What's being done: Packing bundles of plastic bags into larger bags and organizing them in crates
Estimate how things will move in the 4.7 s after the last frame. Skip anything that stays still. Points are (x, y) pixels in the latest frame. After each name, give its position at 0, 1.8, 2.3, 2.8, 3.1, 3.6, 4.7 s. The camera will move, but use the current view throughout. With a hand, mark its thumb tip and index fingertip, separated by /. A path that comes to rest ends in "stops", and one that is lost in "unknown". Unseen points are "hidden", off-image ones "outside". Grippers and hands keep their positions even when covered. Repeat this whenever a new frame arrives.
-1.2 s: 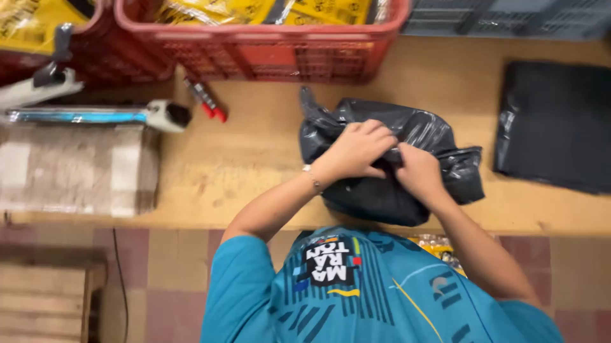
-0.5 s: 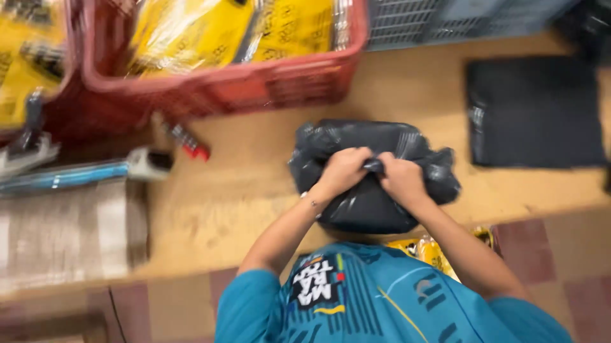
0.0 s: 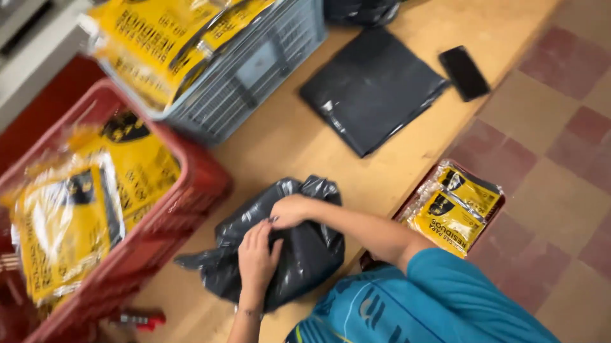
black plastic-wrapped bundle: (279, 246) hidden hidden (272, 224) (271, 241) (281, 246) (278, 247)
crumpled black plastic bag: (361, 10) hidden hidden outside outside stops

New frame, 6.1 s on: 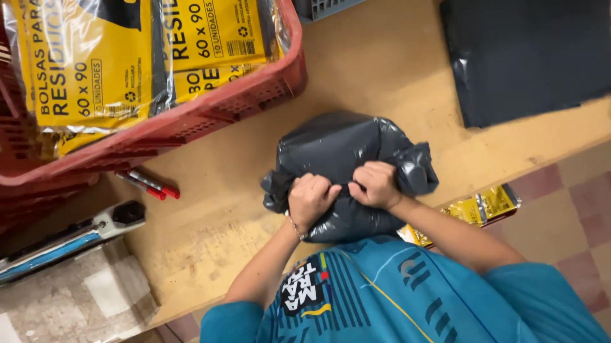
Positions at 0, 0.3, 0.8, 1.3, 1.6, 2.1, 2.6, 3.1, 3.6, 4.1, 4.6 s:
black plastic-wrapped bundle: (342, 177) (343, 185) (345, 180) (349, 181) (345, 180) (337, 185) (337, 196) (335, 209) (344, 207) (337, 190) (333, 190)
left hand: (339, 185)/(327, 190) (326, 192)/(311, 192) (317, 186)/(275, 166) (321, 179)/(286, 183) (314, 188)/(292, 196) (354, 172)/(349, 179) (358, 210)/(341, 212) (314, 190)/(318, 189) (328, 174)/(322, 163) (338, 204)/(328, 199) (336, 196)/(328, 197)
right hand: (347, 184)/(360, 185) (355, 185)/(366, 179) (369, 172)/(408, 128) (392, 167)/(415, 215) (386, 157)/(365, 162) (308, 207)/(322, 213) (300, 198)/(310, 203) (335, 198)/(344, 197) (343, 194)/(347, 193) (339, 182)/(336, 181) (335, 185)/(329, 184)

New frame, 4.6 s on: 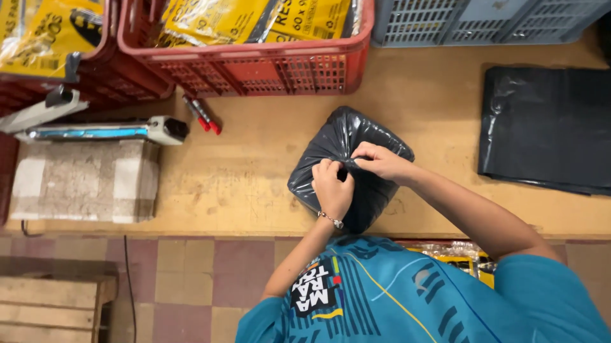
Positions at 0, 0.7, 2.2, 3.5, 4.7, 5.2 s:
left hand: (351, 173)/(344, 171) (345, 158)/(354, 170) (358, 190)/(351, 189) (350, 171)/(358, 174) (352, 172)/(354, 170) (352, 153)/(352, 151)
right hand: (354, 163)/(349, 161) (352, 160)/(367, 160) (350, 168)/(350, 164) (353, 180)/(358, 182) (351, 179)/(354, 186) (355, 175)/(357, 183)

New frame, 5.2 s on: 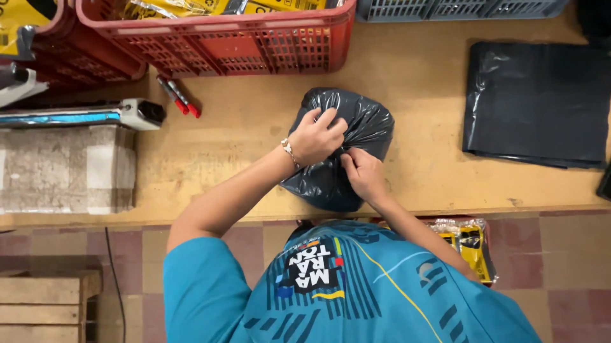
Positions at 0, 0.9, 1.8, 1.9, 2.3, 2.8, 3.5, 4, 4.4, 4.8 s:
black plastic-wrapped bundle: (339, 148) (342, 147) (339, 147) (339, 147) (339, 147) (339, 147) (339, 147) (322, 156) (318, 163) (314, 166)
red-capped marker: (184, 98) (184, 98) (190, 99) (197, 105) (297, 286) outside (321, 325) (280, 242) (282, 237) (291, 243)
left hand: (339, 132)/(339, 130) (249, 105)/(249, 99) (213, 111)/(197, 107) (210, 116)/(204, 121) (274, 238)/(282, 230) (315, 294)/(317, 291) (285, 218)/(289, 210) (317, 182)/(331, 169) (319, 180)/(333, 166) (316, 180)/(324, 173)
right hand: (343, 154)/(345, 162) (358, 173)/(372, 182) (314, 212)/(317, 218) (293, 218)/(295, 220) (283, 246)/(283, 247) outside (323, 277)/(340, 268) (293, 212)/(293, 209) (297, 210)/(298, 208) (306, 215)/(305, 215)

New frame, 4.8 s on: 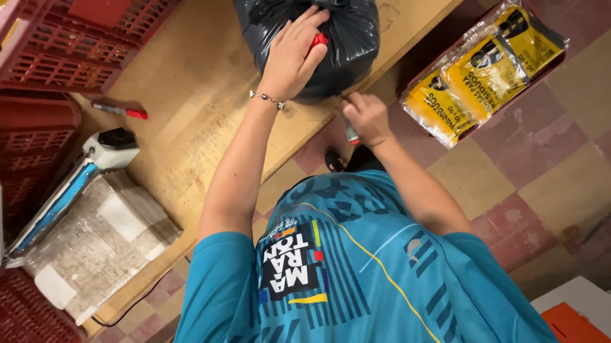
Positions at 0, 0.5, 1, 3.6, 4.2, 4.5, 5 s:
black plastic-wrapped bundle: (310, 40) (309, 9) (309, 9) (309, 9) (309, 9) (309, 9) outside
red-capped marker: (350, 128) (393, 106) (326, 109) hidden (173, 99) stops
thin white strip: hidden hidden hidden hidden (542, 304) (448, 223) outside
left hand: (324, 43)/(326, 34) (318, 98)/(316, 79) (292, 138)/(290, 121) (568, 295)/(570, 286) (547, 306)/(536, 295) (429, 237)/(437, 237) outside
right hand: (342, 103)/(342, 103) (363, 104)/(361, 94) (302, 120)/(303, 112) outside (548, 305)/(552, 299) (471, 210)/(465, 204) outside

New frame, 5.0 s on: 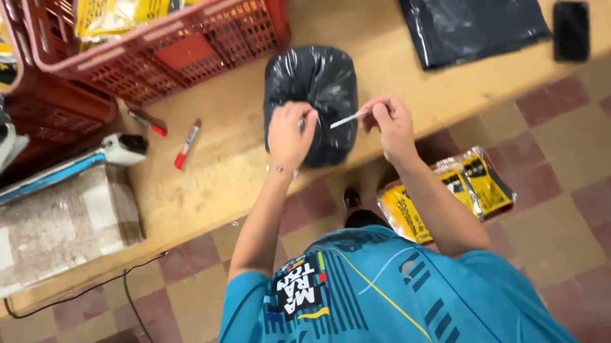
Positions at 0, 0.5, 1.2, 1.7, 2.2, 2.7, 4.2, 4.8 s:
black plastic-wrapped bundle: (311, 105) (314, 106) (311, 107) (312, 107) (316, 108) (316, 108) (303, 117) (298, 118)
thin white strip: (349, 118) (311, 41) (312, 56) (335, 55) (325, 141) hidden (368, 101) (368, 101)
left hand: (314, 111)/(312, 111) (305, 78)/(301, 82) (300, 81)/(298, 87) (305, 109)/(299, 101) (318, 123)/(312, 122) (318, 122)/(314, 120) (299, 116)/(306, 99) (298, 115)/(303, 99)
right hand: (375, 103)/(366, 106) (315, 21)/(314, 31) (313, 37)/(312, 45) (354, 34)/(352, 44) (341, 153)/(338, 150) (320, 143)/(319, 135) (557, 63)/(587, 46) (560, 48)/(557, 45)

